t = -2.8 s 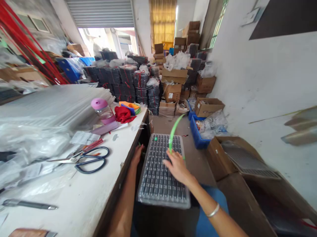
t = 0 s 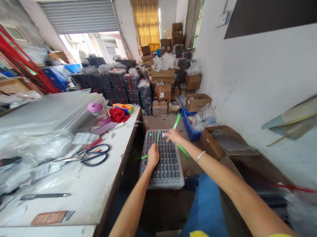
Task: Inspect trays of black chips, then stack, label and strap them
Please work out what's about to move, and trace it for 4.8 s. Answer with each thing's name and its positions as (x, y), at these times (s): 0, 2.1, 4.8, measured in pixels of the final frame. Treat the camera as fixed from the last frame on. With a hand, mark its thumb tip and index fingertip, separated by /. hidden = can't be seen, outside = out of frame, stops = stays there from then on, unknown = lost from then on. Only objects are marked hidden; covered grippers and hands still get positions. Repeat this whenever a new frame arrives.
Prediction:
green plastic strap: (159, 140) (159, 145) (161, 151)
right hand: (164, 127)/(165, 128) (148, 155)/(147, 152) (167, 182)/(166, 181)

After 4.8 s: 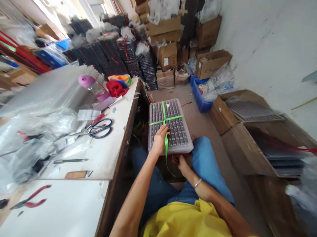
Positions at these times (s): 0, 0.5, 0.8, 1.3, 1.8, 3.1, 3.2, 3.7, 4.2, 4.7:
stack of clear trays of black chips: (169, 126) (176, 126) (176, 124) (177, 125) (187, 128) (191, 130) (191, 130) (192, 130) (190, 129) (181, 127)
green plastic strap: (165, 123) (173, 123) (172, 121) (171, 122) (174, 121) (184, 122) (183, 122) (180, 123) (178, 123) (176, 124)
left hand: (167, 133)/(171, 128) (182, 133)/(186, 131) (180, 132)/(184, 130) (186, 133)/(183, 132) (185, 127)/(182, 130) (185, 126)/(181, 131) (184, 126)/(181, 131) (183, 126)/(180, 128) (184, 129)/(181, 129) (186, 133)/(184, 132)

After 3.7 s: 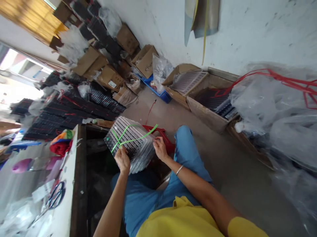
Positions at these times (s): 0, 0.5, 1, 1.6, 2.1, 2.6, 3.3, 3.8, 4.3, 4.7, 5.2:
stack of clear trays of black chips: (130, 144) (125, 145) (109, 153) (104, 157) stops
green plastic strap: (120, 144) (119, 144) (112, 149) (103, 152) (117, 144) (115, 137) (101, 152) (105, 153) (114, 150) (111, 153) (117, 149)
right hand: (155, 143)/(151, 141) (156, 153)/(155, 147) (130, 167)/(129, 167) (121, 160)/(126, 162) (132, 151)/(133, 153) (131, 181)/(138, 186) (125, 197)/(139, 202) (112, 161)/(114, 164) (136, 167)/(138, 173) (136, 161)/(127, 156) (145, 168)/(148, 171)

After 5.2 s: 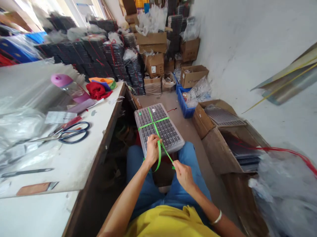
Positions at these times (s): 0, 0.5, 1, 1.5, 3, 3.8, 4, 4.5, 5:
left hand: (164, 139)/(162, 139) (169, 139)/(167, 139) (167, 144)/(166, 143) (170, 144)/(167, 144) (170, 147)/(169, 145) (167, 146)/(167, 143) (169, 147)/(168, 147) (169, 146)/(168, 142) (166, 150)/(166, 150)
right hand: (174, 163)/(172, 167) (164, 161)/(161, 162) (166, 162)/(160, 163) unknown

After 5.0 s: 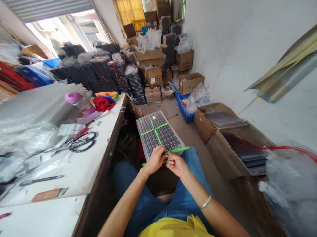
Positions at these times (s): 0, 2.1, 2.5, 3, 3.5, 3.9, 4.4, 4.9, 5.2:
left hand: (167, 155)/(167, 155) (167, 152)/(168, 152) (162, 160)/(162, 158) (163, 160)/(165, 161) (167, 157)/(167, 161) (174, 158)/(175, 155) (168, 146)/(167, 143) (165, 155)/(169, 153) (169, 154)/(167, 154)
right hand: (167, 153)/(170, 156) (172, 171)/(173, 178) (179, 167)/(176, 169) (169, 154)/(168, 158) (170, 153)/(170, 159) (178, 153)/(175, 155) (169, 153)/(167, 153) (171, 154)/(168, 154) (171, 152)/(166, 151)

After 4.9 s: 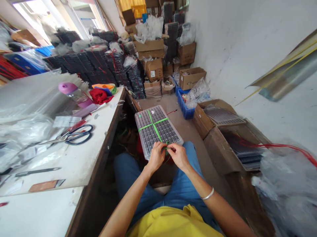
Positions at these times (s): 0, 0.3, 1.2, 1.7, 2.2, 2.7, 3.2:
green plastic strap: (156, 130) (156, 130) (157, 131) (157, 132) (159, 145) (154, 129) (158, 133)
black-handled scissors: (72, 136) (72, 136) (72, 136) (72, 136) (72, 136) (88, 137) (203, 179)
left hand: (164, 149)/(168, 147) (167, 148)/(166, 148) (163, 154)/(165, 158) (171, 156)/(169, 157) (159, 166)/(161, 161) (167, 170)/(168, 160) (173, 165)/(173, 167)
right hand: (169, 148)/(166, 149) (169, 146)/(164, 145) (166, 140)/(163, 142) (166, 139)/(164, 138) (106, 135)/(103, 139) (95, 138)/(82, 131) (197, 185)/(195, 171)

